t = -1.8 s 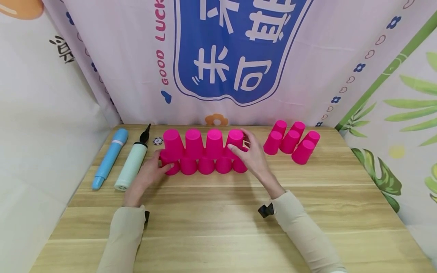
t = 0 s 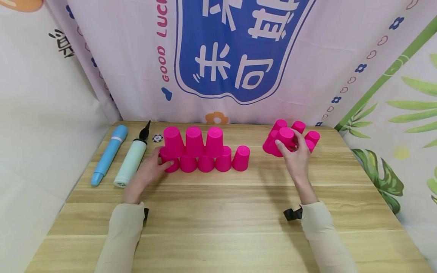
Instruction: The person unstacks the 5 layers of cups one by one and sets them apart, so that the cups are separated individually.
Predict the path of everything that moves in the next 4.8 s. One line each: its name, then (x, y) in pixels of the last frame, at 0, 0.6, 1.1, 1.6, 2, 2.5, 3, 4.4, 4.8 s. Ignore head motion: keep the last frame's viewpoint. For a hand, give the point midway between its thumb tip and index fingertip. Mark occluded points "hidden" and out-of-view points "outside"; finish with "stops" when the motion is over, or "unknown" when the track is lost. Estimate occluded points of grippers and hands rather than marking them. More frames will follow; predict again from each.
pink plastic cup: (282, 141) (286, 149) (286, 151) stops
pink plastic cup: (214, 142) (214, 142) (214, 142) (214, 142) (214, 142) (214, 142) (214, 142) (227, 138) (246, 139)
right hand: (277, 136) (282, 144) (282, 146) (281, 147) (282, 147) (283, 136) (225, 134) (222, 133) (241, 134)

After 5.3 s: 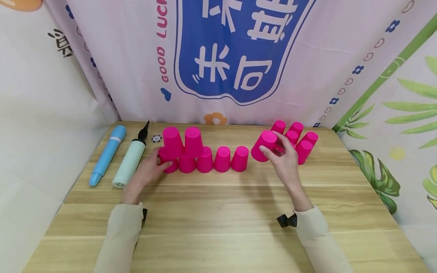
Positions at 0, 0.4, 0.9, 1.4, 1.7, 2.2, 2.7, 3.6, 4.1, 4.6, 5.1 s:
pink plastic cup: (264, 145) (276, 150) (287, 152) (297, 155) (300, 158) (300, 161) stops
pink plastic cup: (193, 142) (193, 142) (193, 142) (193, 142) (193, 142) (193, 142) (193, 142) (193, 142) (193, 142) (193, 140) (204, 139)
right hand: (261, 140) (272, 144) (283, 146) (293, 149) (296, 152) (297, 155) (296, 156) (262, 135) (195, 133) (185, 137) (197, 134)

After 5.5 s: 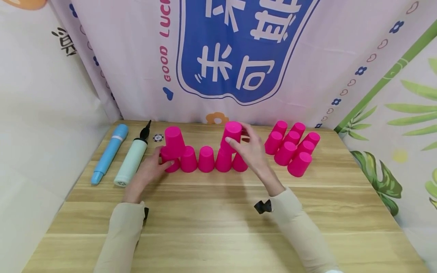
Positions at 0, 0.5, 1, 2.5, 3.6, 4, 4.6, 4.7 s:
pink plastic cup: (231, 136) (266, 136) (299, 137) (323, 154) stops
right hand: (225, 131) (261, 130) (296, 130) (320, 148) (281, 125) (179, 131) (168, 135) (168, 136)

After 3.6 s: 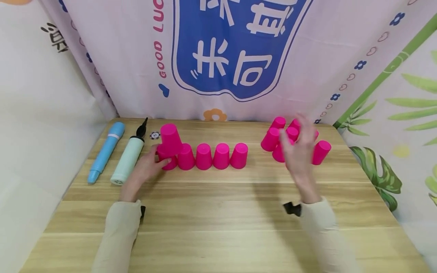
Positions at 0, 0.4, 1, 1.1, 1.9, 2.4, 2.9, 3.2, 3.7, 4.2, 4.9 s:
pink plastic cup: (171, 139) (171, 139) (170, 138) (171, 137) (213, 137) (280, 142) (334, 149) (329, 158) (317, 164) stops
right hand: (278, 122) (175, 129) (163, 134) (163, 134) (209, 134) (277, 137) (328, 145) (326, 154) (316, 158) (316, 159) (246, 153)

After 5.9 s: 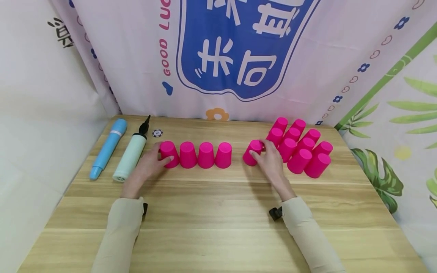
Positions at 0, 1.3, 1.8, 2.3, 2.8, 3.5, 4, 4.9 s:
pink plastic cup: (253, 152) (266, 150) (270, 147) stops
pink plastic cup: (223, 155) (223, 155) (223, 155) (224, 155) (224, 155) (264, 155) (280, 159) (284, 159)
right hand: (249, 146) (263, 143) (244, 141) (219, 149) (219, 149) (261, 150) (277, 152) (271, 143)

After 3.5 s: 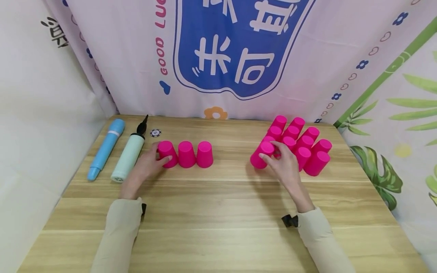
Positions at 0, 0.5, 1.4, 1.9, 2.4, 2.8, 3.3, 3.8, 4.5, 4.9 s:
pink plastic cup: (262, 155) (278, 158) (281, 159) stops
pink plastic cup: (204, 155) (204, 155) (204, 155) (204, 155) (205, 154) (219, 155) (243, 161) (258, 164) (278, 172) (290, 173)
right hand: (259, 149) (275, 151) (270, 142) (203, 146) (198, 148) (212, 149) (237, 156) (253, 157) (274, 165) (286, 167)

